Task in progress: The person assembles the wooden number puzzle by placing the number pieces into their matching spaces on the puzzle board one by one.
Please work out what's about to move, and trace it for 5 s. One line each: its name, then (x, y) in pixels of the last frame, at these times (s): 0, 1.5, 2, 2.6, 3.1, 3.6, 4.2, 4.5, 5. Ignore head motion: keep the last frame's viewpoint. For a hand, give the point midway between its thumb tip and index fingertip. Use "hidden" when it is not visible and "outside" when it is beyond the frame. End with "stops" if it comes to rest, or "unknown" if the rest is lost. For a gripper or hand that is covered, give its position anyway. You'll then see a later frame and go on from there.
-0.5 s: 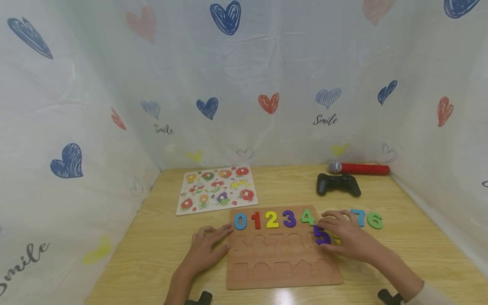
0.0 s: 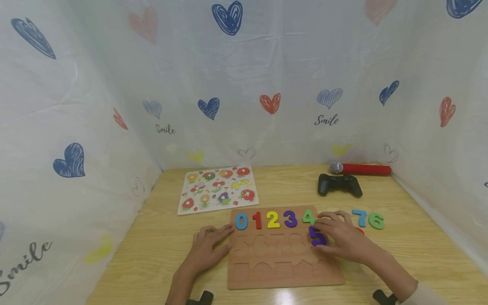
purple number 5 piece: (317, 236) (290, 238) (280, 239) (269, 241) (260, 243) (253, 244) (246, 244) stops
right hand: (312, 240) (284, 241) (273, 243) (261, 246) (254, 247) (245, 247) (237, 247) stops

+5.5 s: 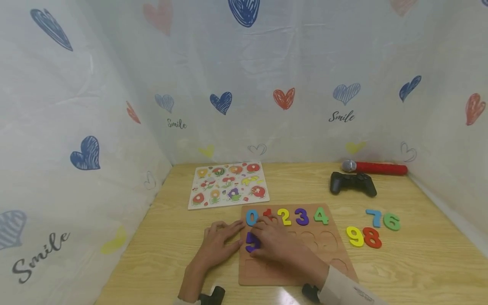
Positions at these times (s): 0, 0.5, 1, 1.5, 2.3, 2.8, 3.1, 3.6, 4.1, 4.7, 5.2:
right hand: (247, 246) (265, 243) (282, 242) (300, 239) (321, 237) (341, 233) (351, 232) (365, 230) (376, 227) (386, 223) (391, 223)

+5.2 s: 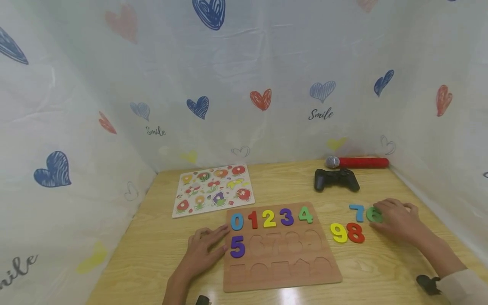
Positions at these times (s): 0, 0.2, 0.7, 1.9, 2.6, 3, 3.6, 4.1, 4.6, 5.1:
green number 6 piece: (374, 214) (374, 214) (373, 215) (346, 224) (329, 228) (321, 231) (308, 234) (298, 236) (287, 238) (276, 240)
right hand: (373, 218) (374, 218) (372, 219) (345, 228) (327, 232) (318, 236) (305, 239) (295, 241) (284, 242) (273, 245)

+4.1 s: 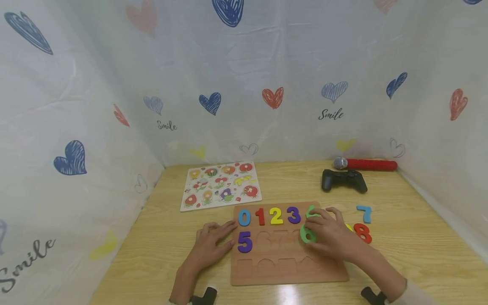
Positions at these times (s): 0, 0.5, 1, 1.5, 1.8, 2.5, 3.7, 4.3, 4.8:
green number 6 piece: (307, 234) (296, 235) (285, 237) (278, 239) (275, 240) (267, 240) stops
right hand: (303, 239) (291, 239) (280, 242) (273, 244) (269, 244) (262, 244) (260, 245) (265, 244) (286, 238)

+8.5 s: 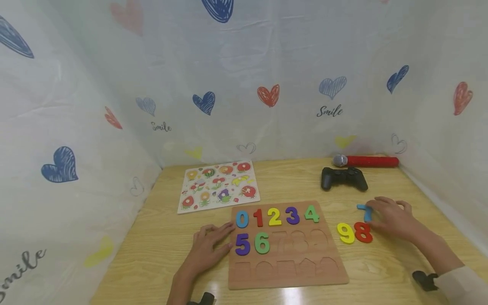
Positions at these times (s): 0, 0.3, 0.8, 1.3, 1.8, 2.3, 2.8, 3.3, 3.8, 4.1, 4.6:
blue number 7 piece: (366, 212) (365, 211) (366, 210) (361, 214) (352, 217) (345, 223) (339, 227) (328, 230) (322, 234) (317, 235) (310, 237)
right hand: (367, 217) (365, 217) (365, 215) (359, 219) (351, 226) (343, 231) (338, 234) (327, 235) (318, 239) (313, 241) (307, 242)

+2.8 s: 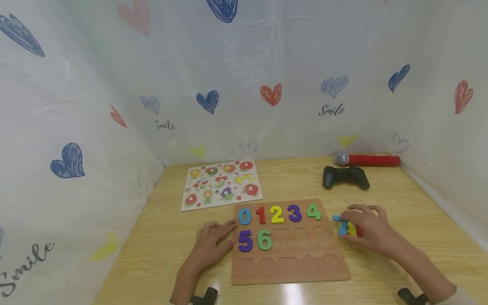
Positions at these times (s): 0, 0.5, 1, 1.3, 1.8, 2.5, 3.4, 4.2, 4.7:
blue number 7 piece: (342, 224) (330, 227) (324, 230) (320, 232) (313, 234) (301, 235) (286, 236) stops
right hand: (340, 231) (329, 232) (320, 236) (316, 238) (309, 239) (298, 240) (282, 241) (279, 243) (291, 238)

